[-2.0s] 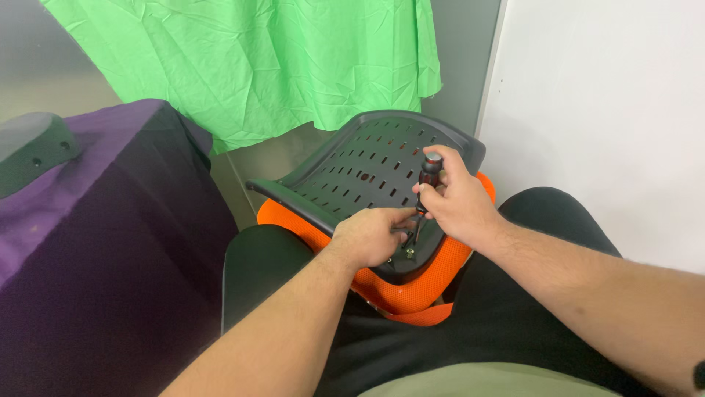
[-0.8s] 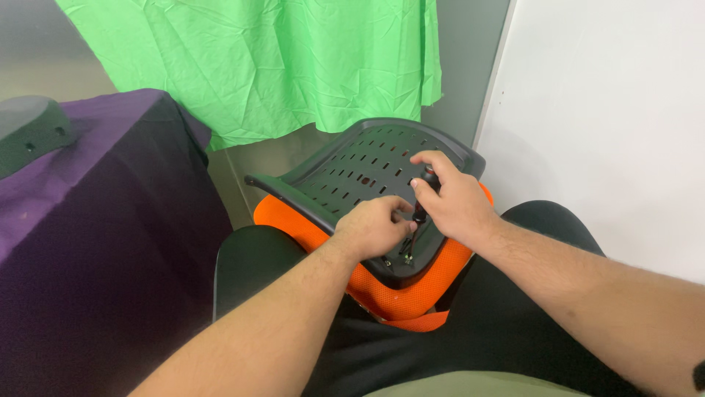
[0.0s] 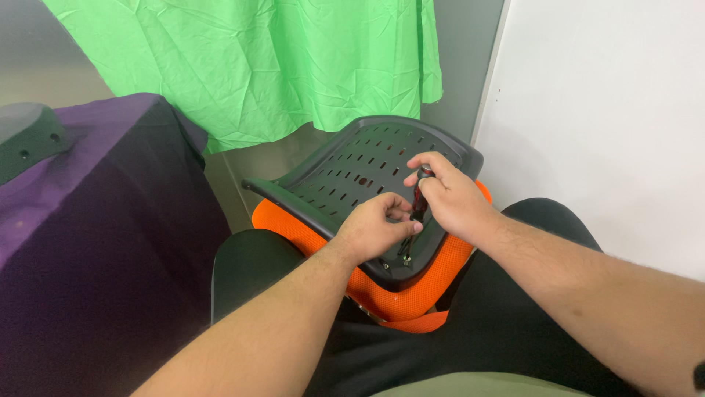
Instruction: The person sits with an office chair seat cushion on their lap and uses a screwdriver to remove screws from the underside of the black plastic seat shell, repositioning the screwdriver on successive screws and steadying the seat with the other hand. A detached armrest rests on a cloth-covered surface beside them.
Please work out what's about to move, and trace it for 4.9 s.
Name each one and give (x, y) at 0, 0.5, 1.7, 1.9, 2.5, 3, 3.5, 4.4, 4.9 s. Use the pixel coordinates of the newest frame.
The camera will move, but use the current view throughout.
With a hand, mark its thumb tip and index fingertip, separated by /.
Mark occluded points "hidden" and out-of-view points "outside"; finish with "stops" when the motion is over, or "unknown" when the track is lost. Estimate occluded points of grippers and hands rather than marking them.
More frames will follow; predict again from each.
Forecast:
right hand: (422, 178)/(408, 162) (410, 173)/(409, 178) (411, 175)/(408, 180) (414, 172)/(406, 181) (412, 174)/(411, 177) (410, 179)/(410, 181) (410, 178)/(411, 179) (418, 182)/(403, 181) (418, 181)/(403, 180)

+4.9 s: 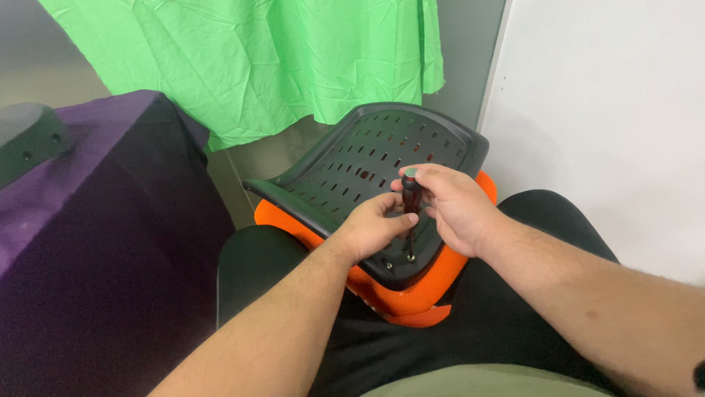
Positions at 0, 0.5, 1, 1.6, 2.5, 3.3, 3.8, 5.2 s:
dark red-handled screwdriver: (411, 201) (408, 200) (410, 200) (411, 204) (412, 206) (412, 208) (410, 206) (378, 197)
left hand: (413, 218)/(412, 210) (413, 219)/(410, 216) (411, 217)/(413, 211) (413, 223)/(411, 210) (413, 222)/(412, 214) (415, 224)/(411, 212) (416, 224)/(407, 208) (402, 203)/(392, 194)
right hand: (419, 174)/(404, 174) (416, 178)/(403, 174) (417, 177)/(403, 173) (409, 183)/(403, 176) (410, 186)/(404, 174) (406, 187)/(402, 177) (407, 186)/(400, 179) (428, 253)/(409, 243)

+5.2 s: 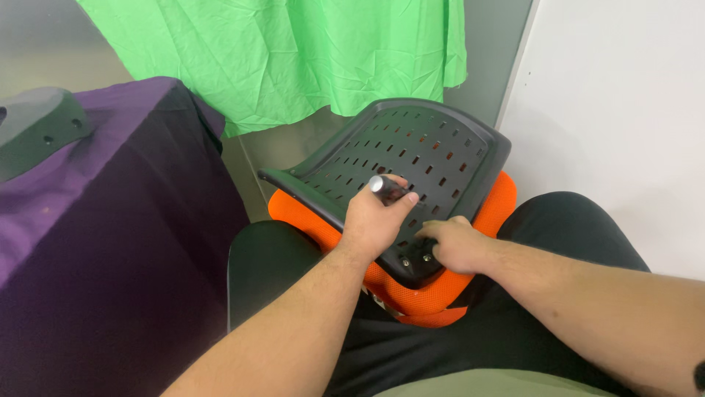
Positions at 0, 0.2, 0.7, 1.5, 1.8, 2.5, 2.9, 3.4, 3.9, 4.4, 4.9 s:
dark red-handled screwdriver: (391, 191) (393, 189) (383, 181) (382, 183) (375, 183) (360, 176) (292, 173) (290, 179) (296, 179) (286, 188) (324, 205)
black perforated chair shell with orange cushion: (388, 181) (388, 181) (388, 181) (391, 186) (390, 188) (371, 186) (368, 195) (365, 196) (354, 198) (352, 198) (354, 206)
left hand: (415, 198)/(405, 188) (416, 196)/(409, 191) (402, 180)/(401, 181) (402, 182)/(398, 177) (396, 185)/(386, 184) (381, 177)/(368, 172) (312, 170)/(303, 172) (309, 177)/(299, 179) (317, 176)/(313, 179) (305, 191)/(294, 196) (343, 205)/(340, 211)
right hand: (438, 249)/(418, 238) (438, 250)/(420, 241) (422, 244)/(414, 238) (376, 257)/(376, 234) (378, 253)/(373, 232) (413, 218)/(409, 195) (355, 223)/(341, 180) (350, 220)/(341, 185) (360, 209)/(351, 181) (345, 221)/(333, 193) (387, 212)/(380, 204)

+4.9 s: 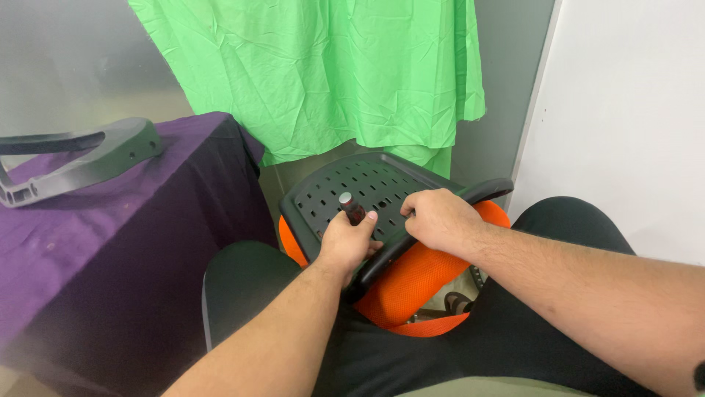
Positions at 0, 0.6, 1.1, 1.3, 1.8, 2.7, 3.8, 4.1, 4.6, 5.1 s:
dark red-handled screwdriver: (356, 213) (365, 214) (383, 223) (378, 227) (393, 231) (415, 239) (428, 229) (428, 230) (426, 231) (421, 231)
left hand: (373, 213)/(370, 220) (384, 210)/(382, 214) (403, 222)/(399, 219) (395, 230)/(391, 226) (406, 237)/(394, 226) (394, 232)/(401, 199) (412, 248)/(413, 246) (416, 259)/(417, 249) (418, 259)/(411, 255) (392, 258)/(386, 252)
right hand: (413, 221)/(407, 216) (412, 220)/(418, 204) (436, 212)/(438, 193) (445, 211)/(444, 189) (416, 232)/(407, 222) (409, 252)/(408, 236) (418, 232)/(421, 222) (416, 232)/(422, 225) (415, 234)/(420, 225) (408, 237)/(413, 225)

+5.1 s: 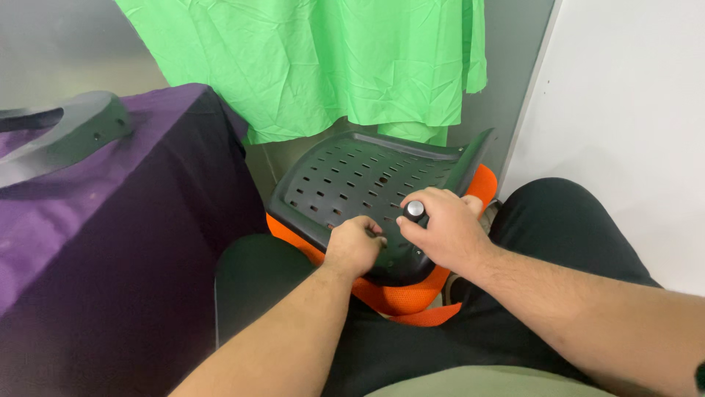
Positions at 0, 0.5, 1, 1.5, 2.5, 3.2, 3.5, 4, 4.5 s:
dark red-handled screwdriver: (413, 215) (406, 205) (396, 206) (391, 204) (380, 200) (382, 198) stops
left hand: (384, 242)/(377, 236) (384, 246)/(394, 244) (391, 246)/(394, 248) (389, 250)/(390, 254) (391, 208)/(397, 200) (394, 213)/(382, 216) (392, 214)/(385, 215) (393, 214)/(384, 208) (388, 213)/(383, 204)
right hand: (399, 221)/(405, 209) (397, 197)/(408, 170) (387, 198)/(392, 175) (378, 198)/(381, 173) (378, 175)/(360, 167) (379, 165)/(371, 165) (381, 165)/(374, 161) (380, 165)/(371, 163) (387, 164)/(376, 163)

